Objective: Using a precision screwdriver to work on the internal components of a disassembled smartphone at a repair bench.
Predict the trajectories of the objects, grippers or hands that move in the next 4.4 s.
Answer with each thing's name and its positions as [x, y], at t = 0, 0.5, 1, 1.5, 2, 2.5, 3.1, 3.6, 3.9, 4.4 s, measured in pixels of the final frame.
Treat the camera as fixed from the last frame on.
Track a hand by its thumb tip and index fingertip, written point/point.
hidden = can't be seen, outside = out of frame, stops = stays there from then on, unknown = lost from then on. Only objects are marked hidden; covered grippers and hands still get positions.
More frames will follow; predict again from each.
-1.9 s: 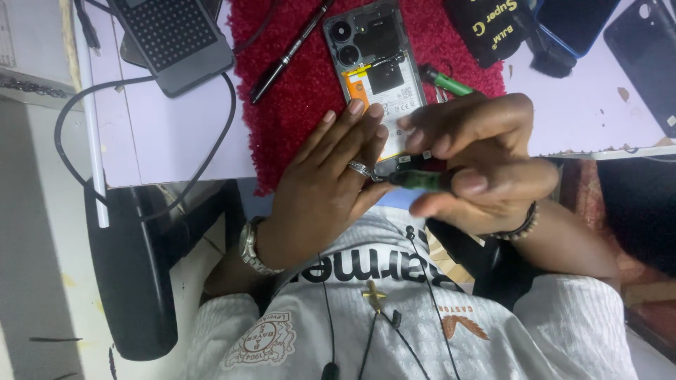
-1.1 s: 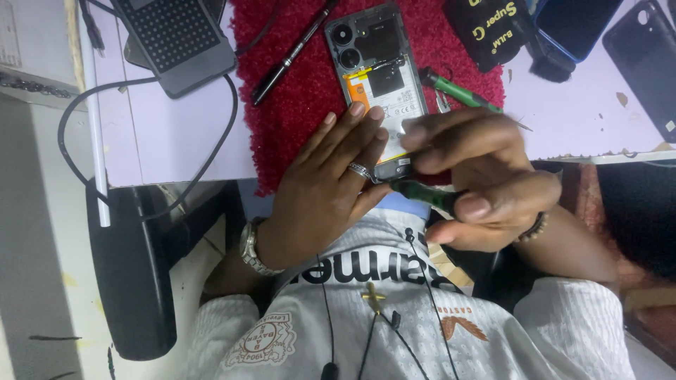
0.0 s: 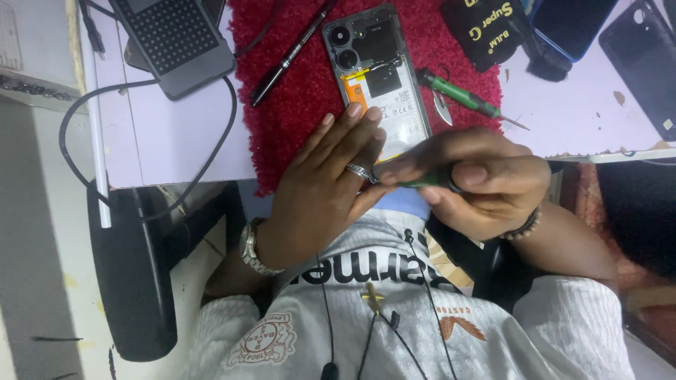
opened smartphone with exposed battery: [376, 93] [375, 94] [375, 93] [376, 93] [376, 94] [380, 94] [380, 88] [383, 87] [378, 100] [345, 133]
green precision screwdriver: [425, 179] [423, 186] [426, 173] [433, 155] [435, 152] [524, 107] [575, 76] [596, 82] [567, 81] [542, 96]
left hand: [399, 188]/[371, 166] [398, 188]/[385, 135] [398, 188]/[386, 134] [397, 185]/[385, 134] [398, 188]/[386, 135] [401, 192]/[387, 133] [482, 171]/[473, 106] [448, 185]/[450, 131] [412, 181]/[432, 151] [340, 218]/[356, 202]
right hand: [436, 198]/[467, 180] [403, 204]/[469, 189] [402, 195]/[479, 168] [410, 177]/[485, 134] [412, 174]/[487, 127] [489, 122]/[630, 76] [523, 93]/[675, 52] [541, 90]/outside [522, 84]/[665, 72] [503, 88]/[619, 98]

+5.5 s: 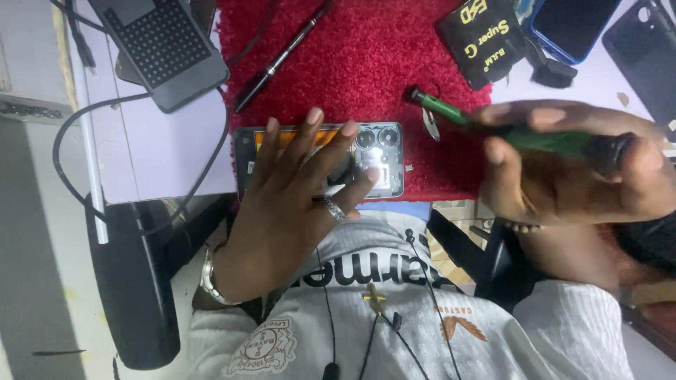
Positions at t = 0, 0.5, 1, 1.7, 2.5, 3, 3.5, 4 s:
green precision screwdriver: [549, 142] [457, 162] [459, 178] [440, 203] [441, 196] [440, 200] [437, 206] [450, 190]
left hand: [351, 200]/[374, 169] [359, 204]/[355, 171] [357, 203]/[358, 168] [355, 210]/[355, 176] [354, 207]/[356, 173] [356, 207]/[354, 178] [356, 204]/[353, 177] [355, 204]/[358, 174]
right hand: [505, 133]/[652, 138] [426, 174]/[516, 129] [439, 191]/[509, 151] [425, 229]/[489, 203] [465, 214]/[481, 192] [437, 213]/[481, 189] [437, 231]/[480, 209] [446, 205]/[493, 183]

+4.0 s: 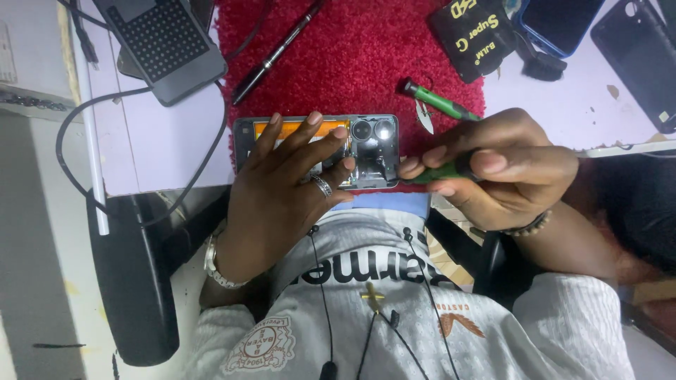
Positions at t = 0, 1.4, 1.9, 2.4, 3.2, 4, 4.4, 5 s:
green precision screwdriver: [441, 171] [442, 167] [448, 167] [440, 164] [407, 176] [387, 178] [454, 121] [447, 116]
right hand: [438, 187]/[481, 159] [439, 184]/[492, 150] [440, 179]/[495, 146] [436, 180]/[486, 143] [401, 189]/[397, 173] [395, 190]/[394, 176] [433, 143]/[439, 140] [437, 129]/[439, 121]

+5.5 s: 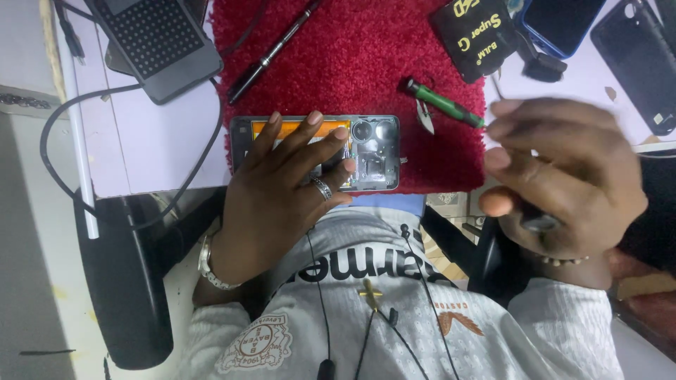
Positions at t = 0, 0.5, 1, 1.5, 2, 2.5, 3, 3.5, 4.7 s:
green precision screwdriver: [523, 201] [478, 169] [464, 149] [447, 163] [433, 175] [435, 172] [439, 166] [466, 163] [506, 130]
left hand: [352, 197]/[356, 162] [351, 197]/[358, 160] [353, 197]/[352, 164] [352, 194]/[347, 169] [349, 198]/[349, 168] [346, 203]/[346, 168] [350, 201]/[349, 168] [367, 211]/[368, 172] [437, 198]/[434, 148]
right hand: [486, 203]/[491, 154] [470, 182]/[516, 153] [463, 153]/[483, 114] [423, 186]/[438, 136] [444, 183]/[430, 159] [445, 183]/[427, 147] [447, 177]/[430, 136] [448, 167]/[437, 142] [490, 137]/[493, 97]

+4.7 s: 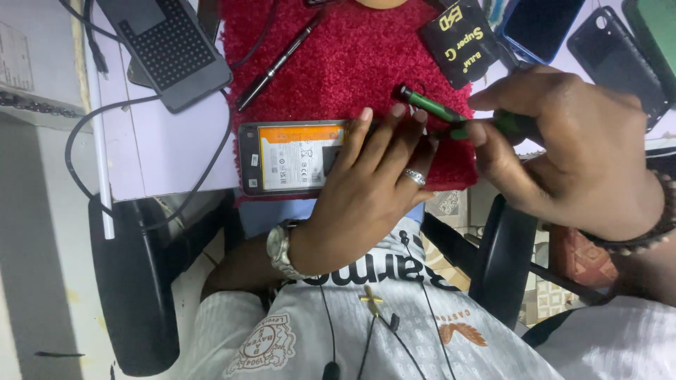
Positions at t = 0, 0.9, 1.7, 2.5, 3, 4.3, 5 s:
green precision screwdriver: [491, 127] [461, 133] [461, 130] [436, 145] [434, 139] [467, 121] [527, 115]
left hand: [433, 195]/[428, 148] [358, 205]/[345, 142] [364, 200]/[345, 143] [364, 200]/[347, 140] [362, 200]/[345, 146] [373, 203]/[351, 138] [427, 203]/[415, 139]
right hand: [477, 132]/[478, 98] [447, 136]/[446, 113] [433, 142]/[453, 111] [417, 159]/[441, 144] [432, 158]/[435, 132] [450, 121]/[441, 102] [502, 112]/[497, 94]

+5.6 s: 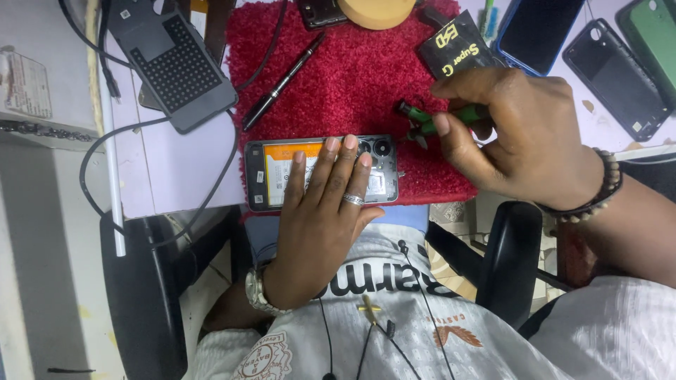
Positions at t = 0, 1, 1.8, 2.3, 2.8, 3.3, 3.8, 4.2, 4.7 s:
green precision screwdriver: [459, 118] hidden hidden hidden hidden [457, 119] [448, 110] [443, 112] [461, 115]
black Super G ESD packet: [456, 51] [456, 51] [470, 53] [460, 50] stops
left hand: [385, 213]/[369, 155] [380, 213]/[367, 158] [385, 211]/[370, 156] [388, 208]/[372, 152] [387, 208]/[374, 153] [385, 212]/[382, 161] stops
right hand: [444, 121]/[446, 92] [473, 5]/[514, 31] [564, 94]/[578, 94] unknown

